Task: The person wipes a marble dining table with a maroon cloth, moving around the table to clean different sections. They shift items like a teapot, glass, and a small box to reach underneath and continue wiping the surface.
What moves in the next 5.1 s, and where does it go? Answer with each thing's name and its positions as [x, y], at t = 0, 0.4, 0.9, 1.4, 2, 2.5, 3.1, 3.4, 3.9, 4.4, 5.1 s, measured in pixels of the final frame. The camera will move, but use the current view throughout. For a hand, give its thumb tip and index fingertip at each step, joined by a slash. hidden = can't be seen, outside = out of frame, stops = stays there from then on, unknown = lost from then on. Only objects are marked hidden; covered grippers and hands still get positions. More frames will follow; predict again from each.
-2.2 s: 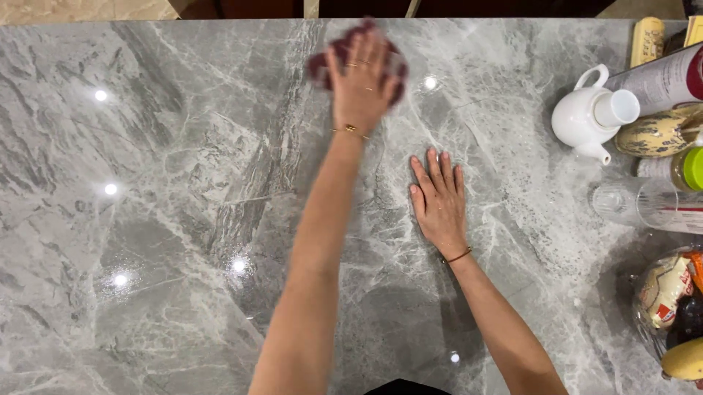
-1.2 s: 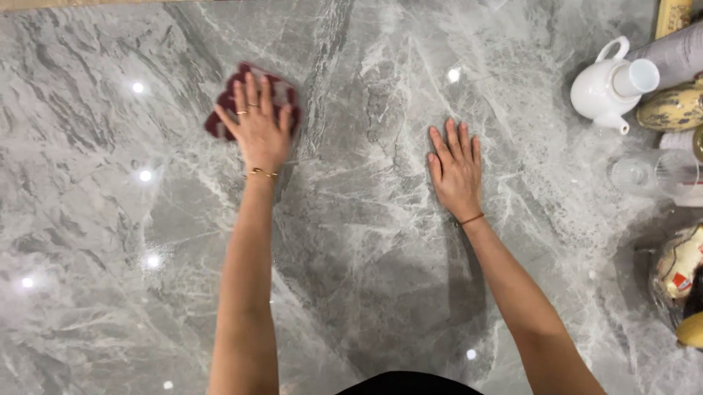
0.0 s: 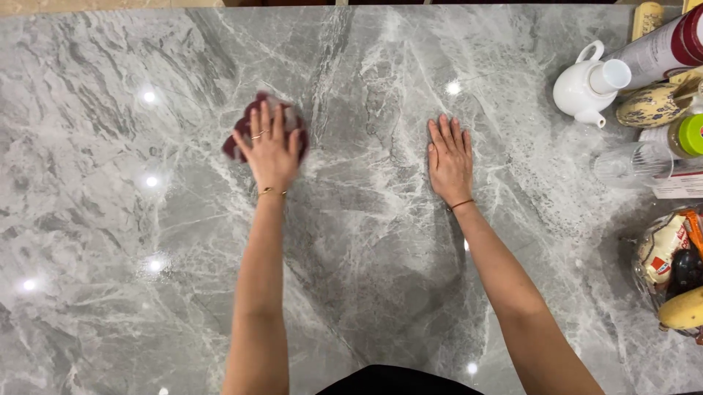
maroon zigzag-patterned cloth: [266, 131] [205, 190] [349, 222] [433, 271] [489, 231] [586, 294] [489, 354] [587, 386] [595, 388] [642, 374] [675, 363]
left hand: [299, 132]/[280, 107] [235, 179]/[208, 160] [383, 232]/[369, 204] [441, 287]/[445, 257] [400, 272]/[389, 249] [399, 270]/[388, 247] [398, 269]/[389, 246] [401, 268]/[392, 245] [401, 264]/[396, 243] [520, 378]/[541, 337] [527, 385]/[549, 331]
right hand: [430, 145]/[429, 121] [426, 147]/[426, 123] [423, 173]/[427, 148] [444, 271]/[448, 248] [460, 222]/[470, 204] [559, 279]/[574, 262] [454, 352]/[457, 330] [558, 369]/[569, 351] [576, 370]/[600, 361] [622, 356]/[638, 342] [654, 347]/[679, 345]

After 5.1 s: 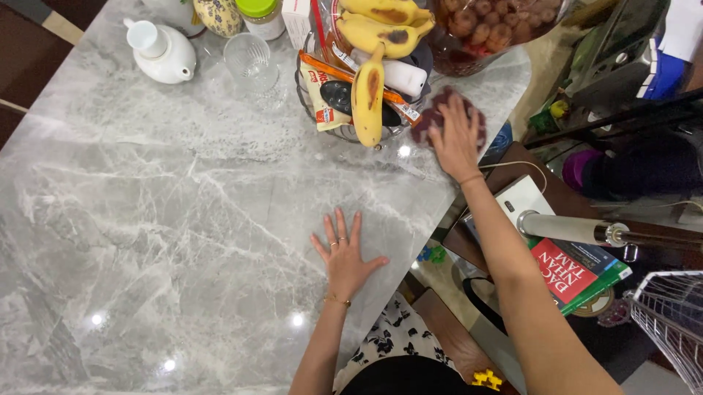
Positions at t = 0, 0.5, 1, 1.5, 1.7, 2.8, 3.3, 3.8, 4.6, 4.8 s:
maroon zigzag-patterned cloth: [449, 121] [515, 71] [467, 111] [368, 205] [322, 241] outside outside outside outside outside
left hand: [388, 264]/[357, 214] [389, 257]/[358, 209] [389, 258]/[356, 209] [341, 268]/[315, 244] [310, 295]/[280, 280] outside outside outside outside outside
right hand: [428, 128]/[438, 105] [499, 61]/[511, 49] [453, 111]/[461, 86] [348, 218]/[346, 191] [304, 260]/[296, 233] outside outside outside outside outside

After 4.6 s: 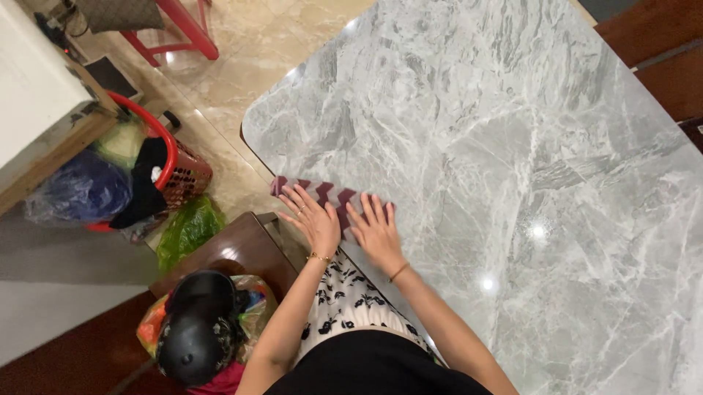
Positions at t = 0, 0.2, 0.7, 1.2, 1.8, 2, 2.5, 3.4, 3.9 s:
maroon zigzag-patterned cloth: [332, 203] [329, 205] [311, 177] [313, 120] [318, 100] [309, 113] [292, 118] [310, 64] [352, 41]
left hand: [327, 205]/[296, 185] [323, 205]/[291, 185] [308, 163]/[276, 150] [314, 102]/[293, 74] [320, 79]/[308, 62] [308, 88]/[296, 72] [291, 103]/[279, 80] [325, 58]/[327, 26] [364, 36]/[372, 3]
right hand: [350, 228]/[345, 204] [345, 237]/[342, 213] [321, 208]/[318, 183] [300, 143]/[308, 119] [300, 115]/[310, 92] [295, 127]/[301, 101] [276, 133]/[283, 108] [286, 64]/[308, 53] [329, 45]/[352, 33]

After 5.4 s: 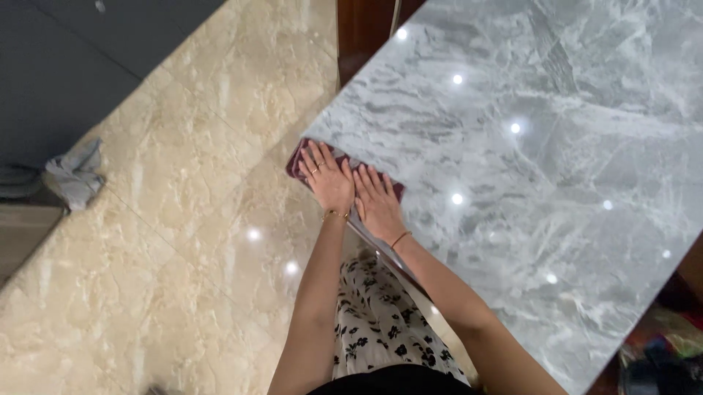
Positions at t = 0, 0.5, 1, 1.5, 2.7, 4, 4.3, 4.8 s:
maroon zigzag-patterned cloth: [345, 173] [339, 145] [320, 115] [327, 83] [467, 125] outside outside outside
left hand: [347, 161]/[322, 144] [326, 129]/[310, 117] [304, 93]/[298, 100] [330, 57]/[332, 68] [334, 51]/[335, 51] stops
right hand: [355, 198]/[353, 172] [335, 166]/[333, 138] [299, 122]/[303, 93] [325, 89]/[333, 69] [441, 113]/[462, 94] outside outside outside

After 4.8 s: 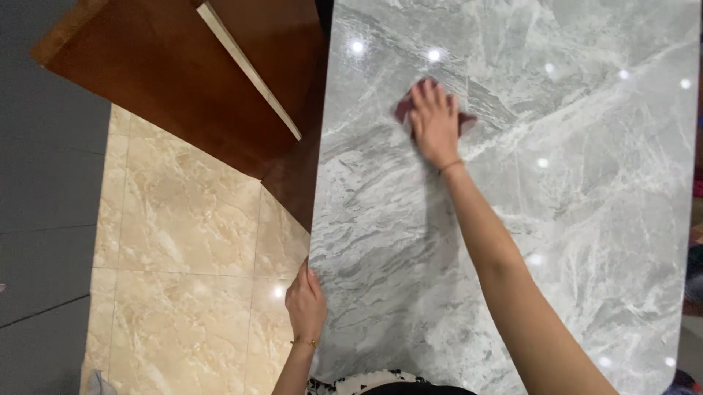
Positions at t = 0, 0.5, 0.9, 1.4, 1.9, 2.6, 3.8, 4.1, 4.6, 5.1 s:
maroon zigzag-patterned cloth: [433, 110] [360, 74] [369, 189] [498, 246] [394, 354] [408, 342] [568, 325] [629, 314] [582, 244] [511, 306]
left hand: [312, 273]/[308, 258] [314, 268]/[310, 256] [313, 270]/[312, 257] [303, 277]/[303, 269] [296, 278]/[296, 271] [293, 283]/[294, 277] [445, 343]/[442, 317] [460, 341]/[455, 314] [466, 336]/[464, 314] [462, 336]/[464, 313]
right hand: [409, 111]/[412, 86] [339, 85]/[333, 59] [350, 201]/[342, 179] [475, 242]/[488, 221] [370, 365]/[371, 344] [383, 343]/[392, 321] [553, 321]/[568, 304] [621, 303]/[640, 291] [566, 237]/[584, 221] [494, 312]/[495, 288]

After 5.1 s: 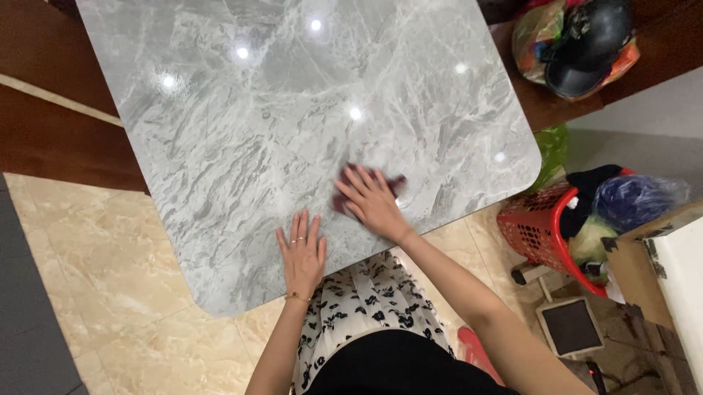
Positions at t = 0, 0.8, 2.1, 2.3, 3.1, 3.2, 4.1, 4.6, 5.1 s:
maroon zigzag-patterned cloth: [365, 192] [410, 76] [258, 210] [248, 207] [211, 257] [211, 236] [204, 110] [206, 134] [201, 76]
left hand: [324, 237]/[318, 216] [323, 240]/[316, 217] [291, 282]/[294, 274] [226, 300]/[222, 287] [214, 304]/[203, 284] [218, 299]/[207, 279] [234, 232]/[230, 224] [177, 133]/[189, 134] [172, 99]/[182, 101]
right hand: [344, 203]/[334, 180] [388, 75]/[398, 50] [263, 180]/[258, 159] [239, 222]/[226, 203] [199, 276]/[185, 256] [198, 252]/[184, 231] [189, 125]/[182, 102] [187, 147]/[182, 122] [184, 86]/[181, 63]

